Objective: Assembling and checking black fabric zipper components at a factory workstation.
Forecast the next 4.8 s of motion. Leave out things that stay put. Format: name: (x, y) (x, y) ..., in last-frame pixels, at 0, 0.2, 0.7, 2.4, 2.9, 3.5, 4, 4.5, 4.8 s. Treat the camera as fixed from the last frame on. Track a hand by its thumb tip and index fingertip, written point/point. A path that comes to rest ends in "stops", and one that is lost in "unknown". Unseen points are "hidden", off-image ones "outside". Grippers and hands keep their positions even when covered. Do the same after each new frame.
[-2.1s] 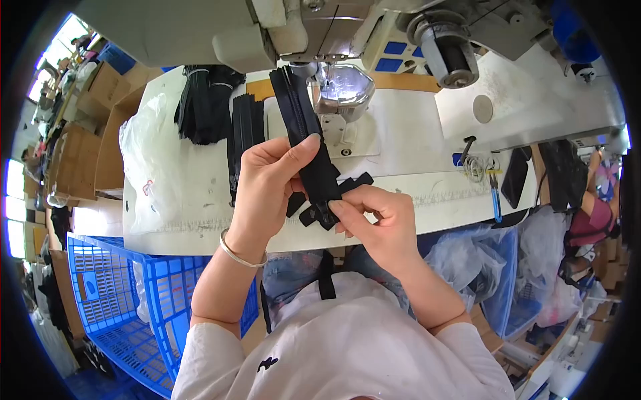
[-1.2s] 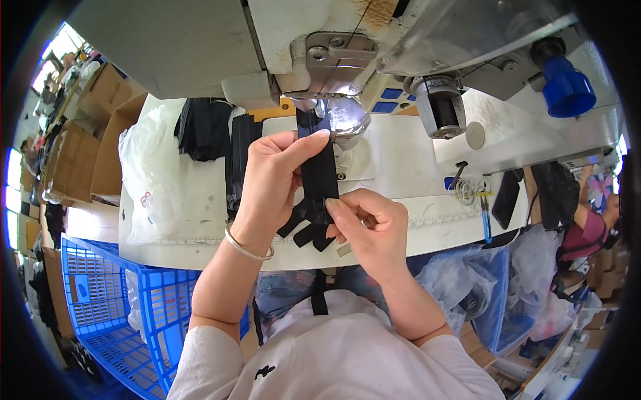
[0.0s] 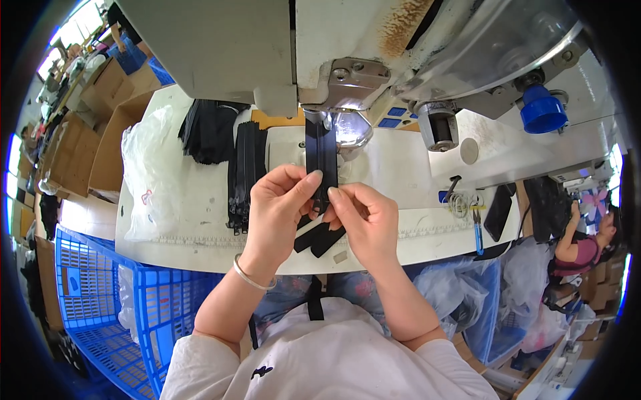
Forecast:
black zipper: (322, 155) (323, 137) (313, 131) hidden hidden hidden hidden hidden hidden
clear plastic bag: (439, 292) (439, 292) (439, 292) (450, 341) (440, 340) (439, 339) (487, 346) (464, 327) (463, 319)
bundle of black zippers: hidden hidden hidden (437, 335) (421, 332) (417, 327) (475, 328) (456, 319) (456, 343)
left hand: (315, 175)/(314, 182) (314, 144)/(314, 153) (302, 113)/(304, 125) (448, 307)/(444, 314) (451, 310)/(449, 317) (453, 307)/(454, 310) (452, 333)/(458, 317) (445, 289)/(441, 298) (435, 260)/(430, 276)
right hand: (332, 193)/(329, 202) (333, 162)/(330, 173) (342, 250)/(336, 254) (440, 349)/(444, 341) (425, 335)/(434, 318) (415, 331)/(425, 320) (459, 344)/(457, 337) (461, 323)/(452, 312) (452, 355)/(459, 339)

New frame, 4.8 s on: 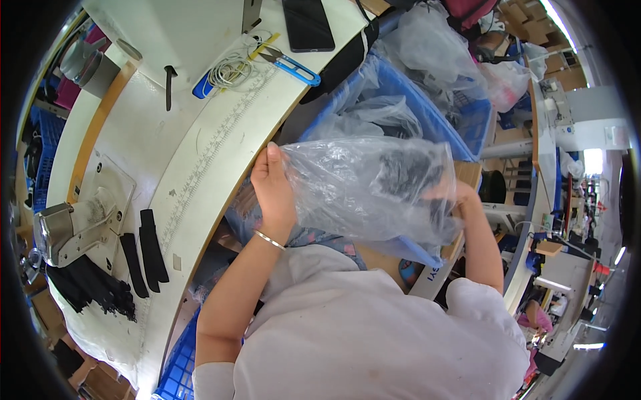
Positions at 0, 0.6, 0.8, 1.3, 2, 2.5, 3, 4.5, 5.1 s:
clear plastic bag: (361, 188) (370, 188) (370, 229) (385, 217) (218, 341) stops
bundle of black zippers: (413, 182) (392, 106) (211, 203) (129, 164) stops
black zipper: hidden hidden hidden hidden (93, 136) (147, 205) (168, 230) (145, 274) (125, 277)
black fabric strip: (153, 248) (153, 248) (153, 248) (153, 248) (153, 248) (153, 248) (153, 248) (140, 272) hidden
left hand: (273, 145)/(288, 164) (334, 183)/(331, 178) (345, 206)/(322, 176) (391, 195)/(383, 162) (267, 204)/(252, 183) (163, 220)/(182, 220) (173, 242)/(200, 243) (145, 286)/(152, 279) (141, 290)/(152, 283)
right hand: (421, 197)/(415, 171) (411, 128)/(410, 98) (209, 168)/(182, 190) (139, 127)/(123, 172) (117, 128)/(97, 126) (213, 238)/(184, 243) (222, 258)/(197, 236) (184, 289)/(179, 282) (160, 286)/(165, 281)

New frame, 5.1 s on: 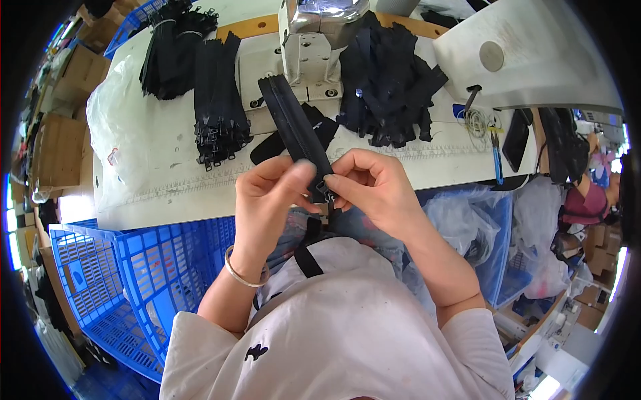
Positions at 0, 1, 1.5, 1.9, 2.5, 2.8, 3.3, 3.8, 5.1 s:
black zipper: (297, 135) (287, 118) (284, 89) (290, 76) (299, 80) (300, 78) (302, 71) (305, 49) (220, 98)
left hand: (307, 164)/(317, 171) (316, 162)/(315, 167) (295, 94)/(293, 119) (292, 60)/(289, 80) (307, 34)/(298, 56) (303, 44)/(295, 63) (296, 94)/(300, 100) (291, 59)/(293, 68) (201, 86)/(204, 96)
right hand: (329, 183)/(331, 183) (324, 181)/(328, 190) (329, 172)/(335, 177) (318, 144)/(324, 154) (314, 122)/(320, 134) (317, 115)/(319, 128) (321, 119)/(323, 133) (319, 85)/(324, 100) (418, 114)/(414, 99)

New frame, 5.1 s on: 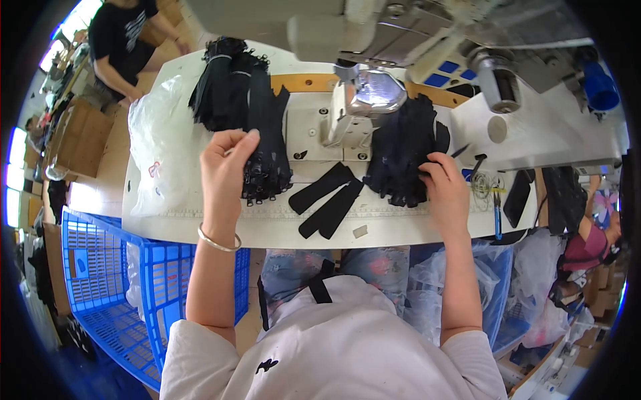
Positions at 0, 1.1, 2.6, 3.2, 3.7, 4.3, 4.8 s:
black zipper: hidden (386, 220) (326, 181) (327, 179) (333, 147) (345, 140) (343, 141)
left hand: (255, 133)/(255, 141) (383, 227)/(375, 244) (331, 212)/(337, 215) (339, 211)/(342, 214) (343, 155)/(340, 175) (343, 118)/(347, 133) (342, 111)/(346, 125)
right hand: (429, 177)/(427, 165) (383, 271)/(382, 262) (347, 225)/(348, 222) (348, 222)/(347, 228) (360, 209)/(360, 215) (356, 185)/(356, 192) (355, 179)/(355, 187)

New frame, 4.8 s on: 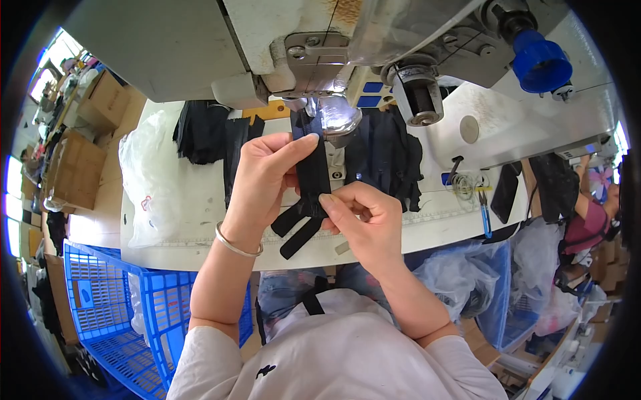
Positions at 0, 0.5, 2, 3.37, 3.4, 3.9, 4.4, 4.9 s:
black zipper: (311, 165) (313, 157) (297, 115) hidden hidden (245, 174) stops
black zipper: hidden hidden hidden (331, 246) (330, 246) (368, 230) (347, 220) (314, 215)
black fabric strip: (299, 238) (299, 238) (299, 238) hidden hidden (314, 228) (313, 236) hidden
left hand: (306, 137)/(312, 150) (314, 176)/(318, 184) (286, 97)/(284, 99) (330, 234)/(323, 253) (327, 230)/(321, 249) (304, 246)/(296, 235) (314, 240)/(320, 255) (329, 241)/(331, 249)
right hand: (324, 201)/(327, 208) (325, 189)/(328, 193) (394, 209)/(389, 207) (345, 289)/(340, 281) (350, 290)/(345, 285) (377, 278)/(374, 274) (360, 265)/(364, 263) (339, 249)/(344, 252)

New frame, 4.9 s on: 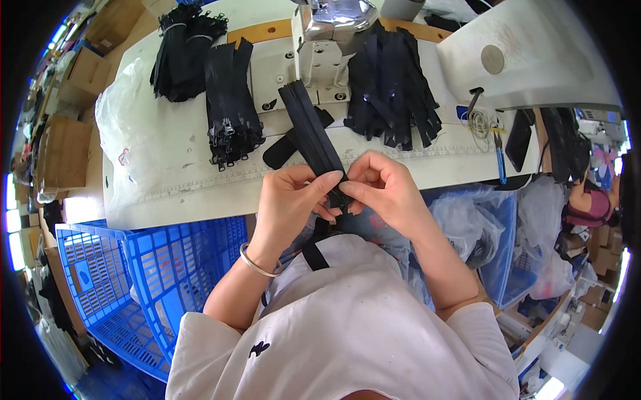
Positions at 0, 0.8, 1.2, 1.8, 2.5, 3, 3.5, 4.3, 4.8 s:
black zipper: (314, 142) (309, 136) (308, 108) (304, 74) (312, 75) (311, 67) (315, 66) (303, 31) (288, 21)
left hand: (334, 173)/(335, 184) (338, 170)/(338, 177) (328, 118)/(329, 129) (307, 48)/(304, 63) (315, 30)/(317, 46) (315, 86)/(318, 89) (311, 91)/(308, 99) (290, 9)/(292, 18) (267, 3)/(265, 12)
right hand: (346, 183)/(351, 187) (345, 184)/(347, 192) (352, 176)/(355, 185) (325, 141)/(331, 150) (325, 122)/(331, 132) (330, 113)/(332, 116) (333, 116)/(336, 129) (336, 125)/(337, 137) (405, 128)/(405, 117)

